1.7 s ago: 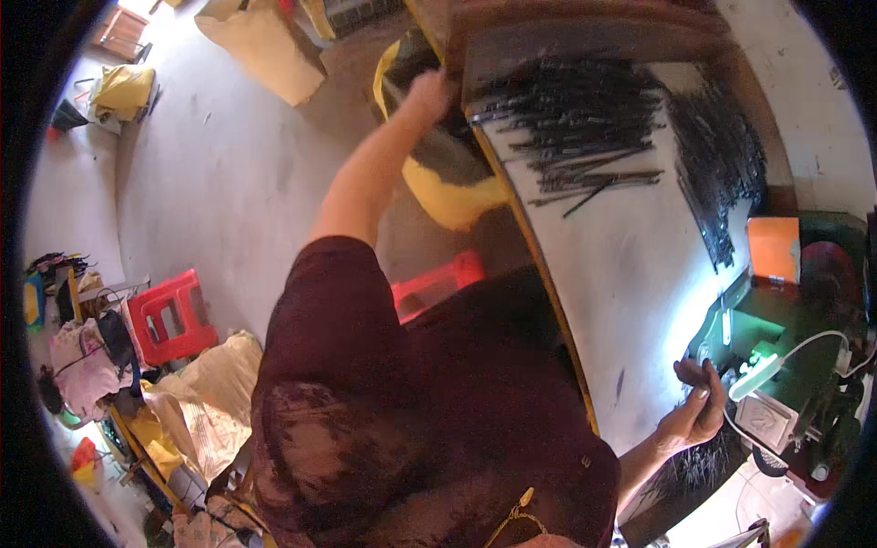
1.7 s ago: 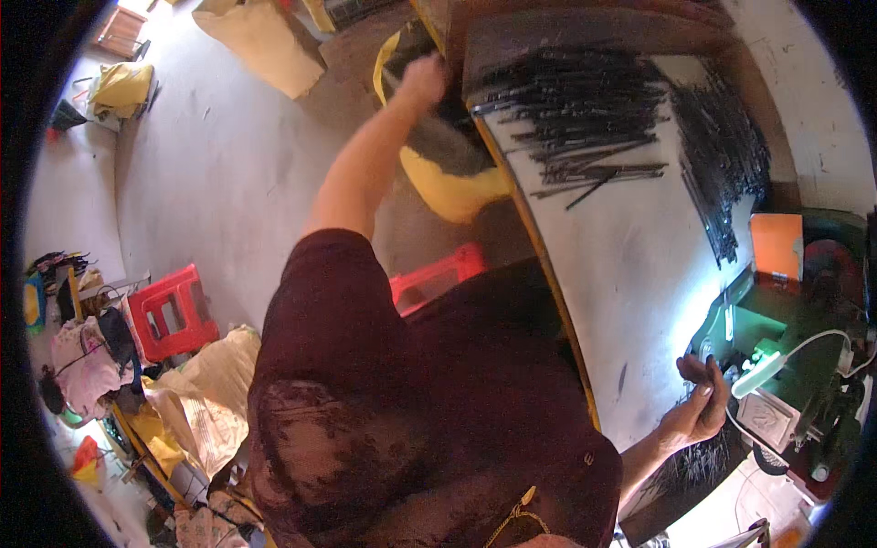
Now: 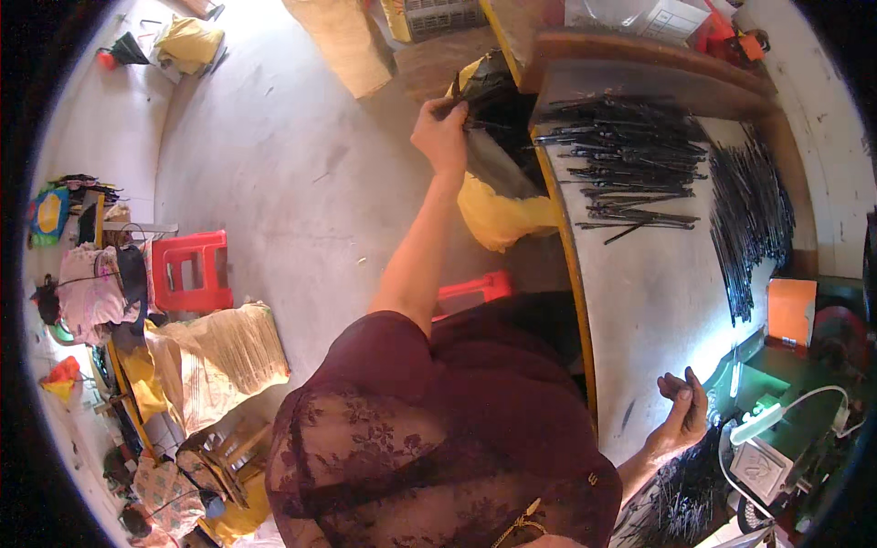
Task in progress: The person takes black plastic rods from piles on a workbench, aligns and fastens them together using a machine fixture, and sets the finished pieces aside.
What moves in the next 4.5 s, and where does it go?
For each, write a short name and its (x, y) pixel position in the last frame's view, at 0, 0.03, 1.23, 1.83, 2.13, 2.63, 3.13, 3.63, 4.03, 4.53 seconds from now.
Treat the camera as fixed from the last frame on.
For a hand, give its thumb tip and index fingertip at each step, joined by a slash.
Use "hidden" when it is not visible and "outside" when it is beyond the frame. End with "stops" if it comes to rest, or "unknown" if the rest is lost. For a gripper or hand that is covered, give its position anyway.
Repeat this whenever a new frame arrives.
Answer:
bunch of black rods: (459, 99) (457, 98) (671, 403) (680, 405) stops
left hand: (461, 106)/(453, 103) (459, 103)/(451, 100) (672, 395)/(684, 393) (674, 369)/(707, 369) (661, 382)/(687, 387) (684, 417)/(697, 416) (675, 421)/(679, 420) (660, 397)/(669, 400) (657, 382)/(664, 385) (681, 369)/(688, 365)
right hand: (689, 391)/(692, 370) (689, 391)/(692, 369) (653, 435)/(658, 419) (655, 450)/(666, 451) (664, 442)/(664, 445) (660, 461)/(666, 465) (641, 453)/(647, 457) (636, 443)/(644, 439) (642, 441)/(649, 438) (642, 441)/(652, 437)

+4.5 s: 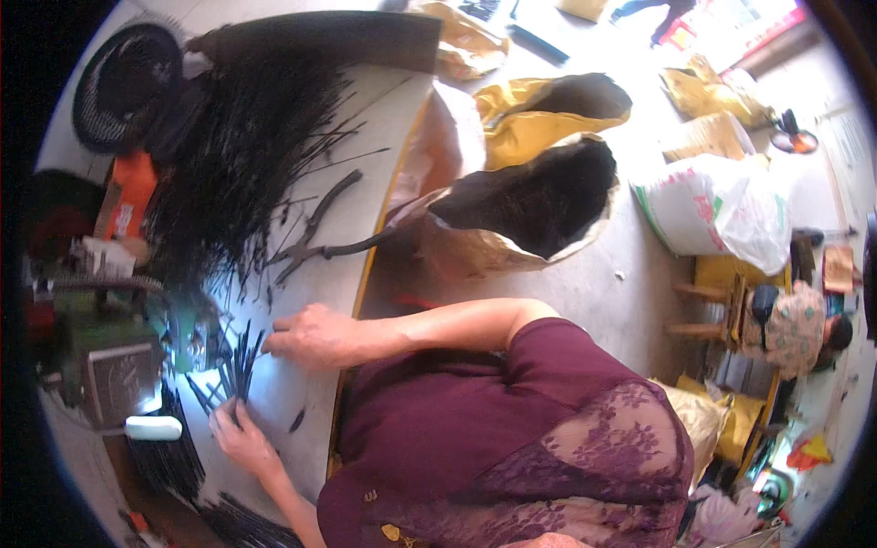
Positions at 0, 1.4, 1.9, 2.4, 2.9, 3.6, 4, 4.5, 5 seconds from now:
black channel rod: hidden (211, 372) (214, 365) (216, 356) (207, 362) (214, 360) (212, 362) (215, 359) (202, 366)
left hand: (238, 406)/(230, 400) (191, 364)/(190, 357) (196, 361)/(193, 346) (202, 356)/(199, 342) (199, 361)/(192, 346) (199, 362)/(195, 347) (197, 363)/(194, 352) (201, 360)/(197, 347) (193, 367)/(192, 366)
right hand: (288, 355)/(274, 349) (223, 339)/(211, 330) (219, 342)/(202, 330) (220, 340)/(206, 328) (229, 350)/(204, 333) (224, 344)/(209, 333) (223, 342)/(206, 330) (224, 339)/(203, 331) (219, 334)/(205, 326)

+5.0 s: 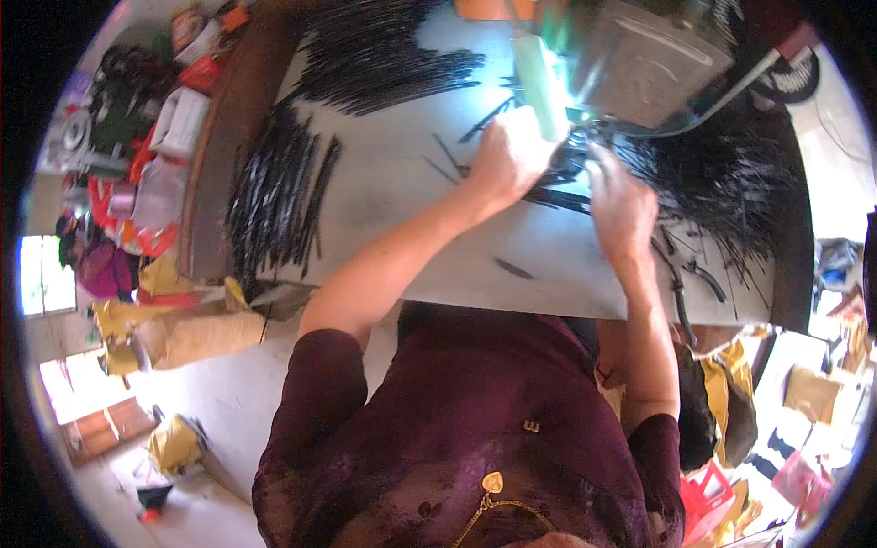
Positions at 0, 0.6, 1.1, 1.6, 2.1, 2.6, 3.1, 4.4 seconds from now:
black channel rod: (565, 148) (527, 154) (466, 64) hidden hidden hidden hidden hidden
short black link rod: hidden hidden (563, 247) (583, 167) stops
left hand: (562, 134)/(558, 131) (531, 154)/(536, 150) (487, 81)/(487, 69) (559, 141)/(561, 129) (566, 139)/(569, 137) (565, 138)/(568, 126) (568, 138)/(572, 138) (565, 140)/(570, 135)
right hand: (592, 166)/(593, 145) (608, 200)/(610, 182) (557, 243)/(560, 225) (587, 149)/(577, 154) (588, 157)/(580, 156) (581, 155)/(577, 157) stops

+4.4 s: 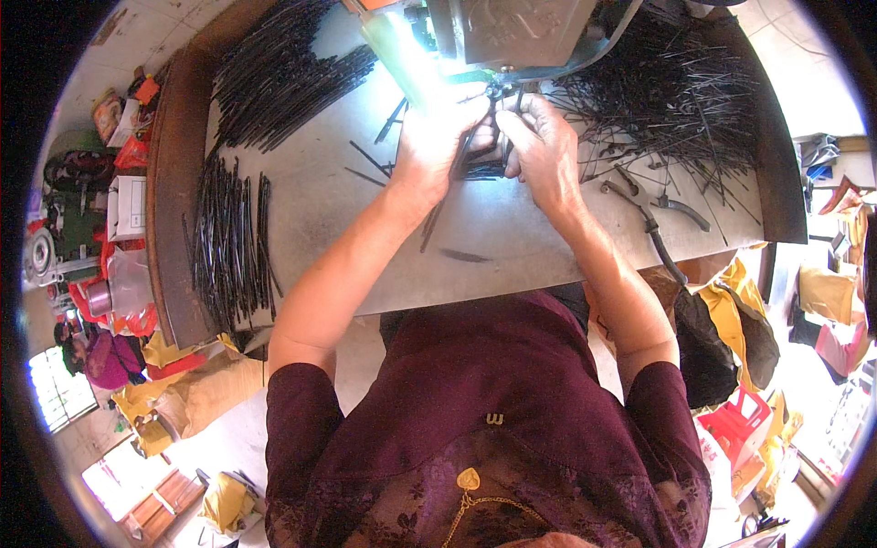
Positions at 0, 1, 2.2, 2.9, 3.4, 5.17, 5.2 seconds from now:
black channel rod: (454, 171) (485, 185) (478, 184) (482, 91) (477, 92) (389, 169) (389, 169)
short black link rod: (513, 130) (491, 125) (505, 138) (525, 92) (531, 93) hidden hidden
left hand: (481, 106)/(488, 99) (491, 166)/(491, 141) (486, 171)/(491, 147) (433, 95)/(424, 80) (453, 94)/(454, 92) (390, 89)/(396, 92) (389, 90)/(396, 94)
right hand: (505, 114)/(501, 119) (490, 121)/(487, 111) (525, 129)/(517, 120) (560, 96)/(541, 88) (570, 100)/(552, 96) (724, 192)/(730, 190) (726, 192)/(732, 190)

